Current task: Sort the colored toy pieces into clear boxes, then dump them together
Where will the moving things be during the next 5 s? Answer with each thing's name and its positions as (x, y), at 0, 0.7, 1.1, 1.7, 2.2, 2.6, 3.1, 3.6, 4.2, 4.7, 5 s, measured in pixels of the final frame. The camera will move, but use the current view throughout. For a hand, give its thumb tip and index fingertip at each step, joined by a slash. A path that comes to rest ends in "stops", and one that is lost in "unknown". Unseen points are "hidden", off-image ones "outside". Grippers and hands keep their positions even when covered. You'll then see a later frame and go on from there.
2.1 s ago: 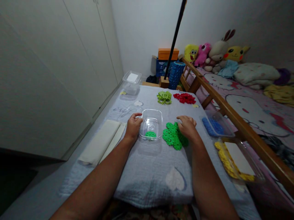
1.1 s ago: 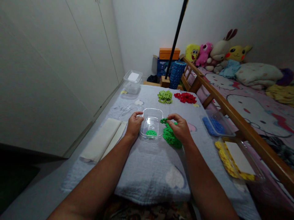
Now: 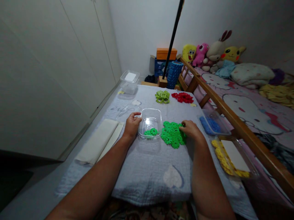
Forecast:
green snowflake toy piece: (181, 126) (173, 122) (154, 125) (154, 130) hidden hidden hidden hidden hidden hidden hidden
green snowflake toy piece: hidden hidden hidden hidden (175, 124) (167, 117) (151, 129) hidden hidden hidden hidden
green snowflake toy piece: hidden hidden hidden hidden hidden hidden hidden hidden (168, 126) (166, 124) (159, 127)
right hand: (181, 128)/(180, 126) (175, 122)/(177, 121) (157, 124)/(155, 123) (165, 120)/(161, 118) (174, 124)/(172, 122) (171, 118)/(171, 118) (155, 128)/(152, 129) (167, 122)/(164, 120) (165, 128)/(165, 125) (168, 122)/(167, 123) (160, 124)/(159, 123)

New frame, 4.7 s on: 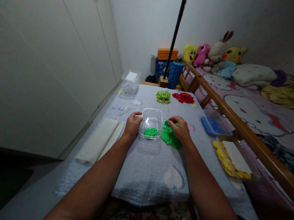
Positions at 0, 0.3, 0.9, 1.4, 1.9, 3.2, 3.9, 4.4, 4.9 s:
green snowflake toy piece: (167, 123) (159, 127) hidden hidden hidden hidden hidden hidden hidden
green snowflake toy piece: hidden hidden hidden (179, 125) (175, 119) hidden hidden hidden hidden
green snowflake toy piece: hidden hidden hidden hidden hidden (170, 124) (165, 120) (153, 128) (154, 126)
right hand: (168, 121)/(168, 123) (161, 124)/(159, 123) (160, 125)/(157, 125) (180, 129)/(178, 123) (176, 120)/(175, 119) (168, 123)/(167, 120) (169, 121)/(168, 123) (158, 126)/(157, 127) (171, 120)/(168, 119)

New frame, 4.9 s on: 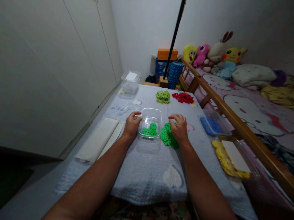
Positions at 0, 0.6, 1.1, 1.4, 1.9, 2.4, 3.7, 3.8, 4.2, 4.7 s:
green snowflake toy piece: hidden (170, 125) (172, 118) (157, 123) hidden hidden hidden hidden hidden hidden
green snowflake toy piece: hidden hidden hidden hidden hidden (170, 125) (163, 119) (157, 123) hidden hidden
right hand: (170, 120)/(167, 119) (172, 127)/(169, 124) (170, 119)/(168, 117) (159, 123)/(160, 123) (157, 126)/(154, 125) (169, 124)/(169, 121) (167, 120)/(166, 122) (161, 123)/(159, 123) (158, 125)/(155, 124) (171, 124)/(170, 121)

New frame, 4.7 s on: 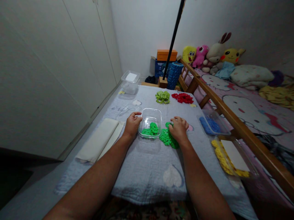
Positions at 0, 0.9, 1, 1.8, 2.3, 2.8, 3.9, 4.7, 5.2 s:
green snowflake toy piece: (170, 124) (164, 118) (159, 121) (153, 125) hidden hidden hidden hidden hidden
green snowflake toy piece: hidden hidden hidden hidden hidden (176, 125) (175, 125) (153, 123) (151, 117)
right hand: (171, 124)/(169, 121) (167, 119)/(167, 122) (162, 121)/(161, 124) (155, 125)/(152, 127) (161, 122)/(157, 122) (180, 127)/(179, 123) (178, 127)/(179, 127) (157, 124)/(156, 124) (161, 122)/(157, 121)

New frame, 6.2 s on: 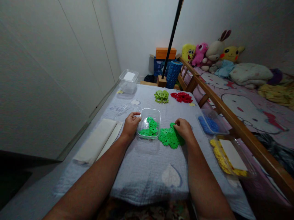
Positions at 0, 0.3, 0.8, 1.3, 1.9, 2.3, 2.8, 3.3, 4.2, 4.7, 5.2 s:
green snowflake toy piece: (173, 125) (173, 125) (173, 124) (157, 120) hidden hidden hidden hidden hidden hidden hidden
green snowflake toy piece: hidden hidden hidden hidden hidden hidden (176, 127) (178, 125) (150, 122) hidden hidden
right hand: (175, 126)/(174, 125) (173, 126)/(173, 125) (175, 124)/(174, 123) (160, 121)/(159, 122) (158, 123)/(155, 121) (179, 122)/(178, 122) (176, 129)/(176, 128) (178, 123)/(178, 123) (154, 124)/(151, 123) (173, 123)/(171, 122) (167, 138)/(166, 132)

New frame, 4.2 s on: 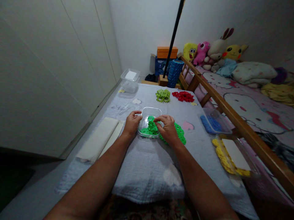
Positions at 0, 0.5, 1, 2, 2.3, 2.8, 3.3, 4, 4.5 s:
green snowflake toy piece: hidden hidden (171, 132) (171, 125) (158, 121) hidden hidden hidden hidden
green snowflake toy piece: hidden hidden hidden hidden hidden hidden (166, 129) (165, 131) (156, 123)
right hand: (156, 123)/(153, 122) (175, 122)/(173, 121) (169, 137)/(167, 132) (173, 123)/(174, 123) (160, 119)/(160, 119) (156, 119)/(154, 118) (166, 130)/(164, 127) (166, 132)/(166, 132) (160, 122)/(158, 123)

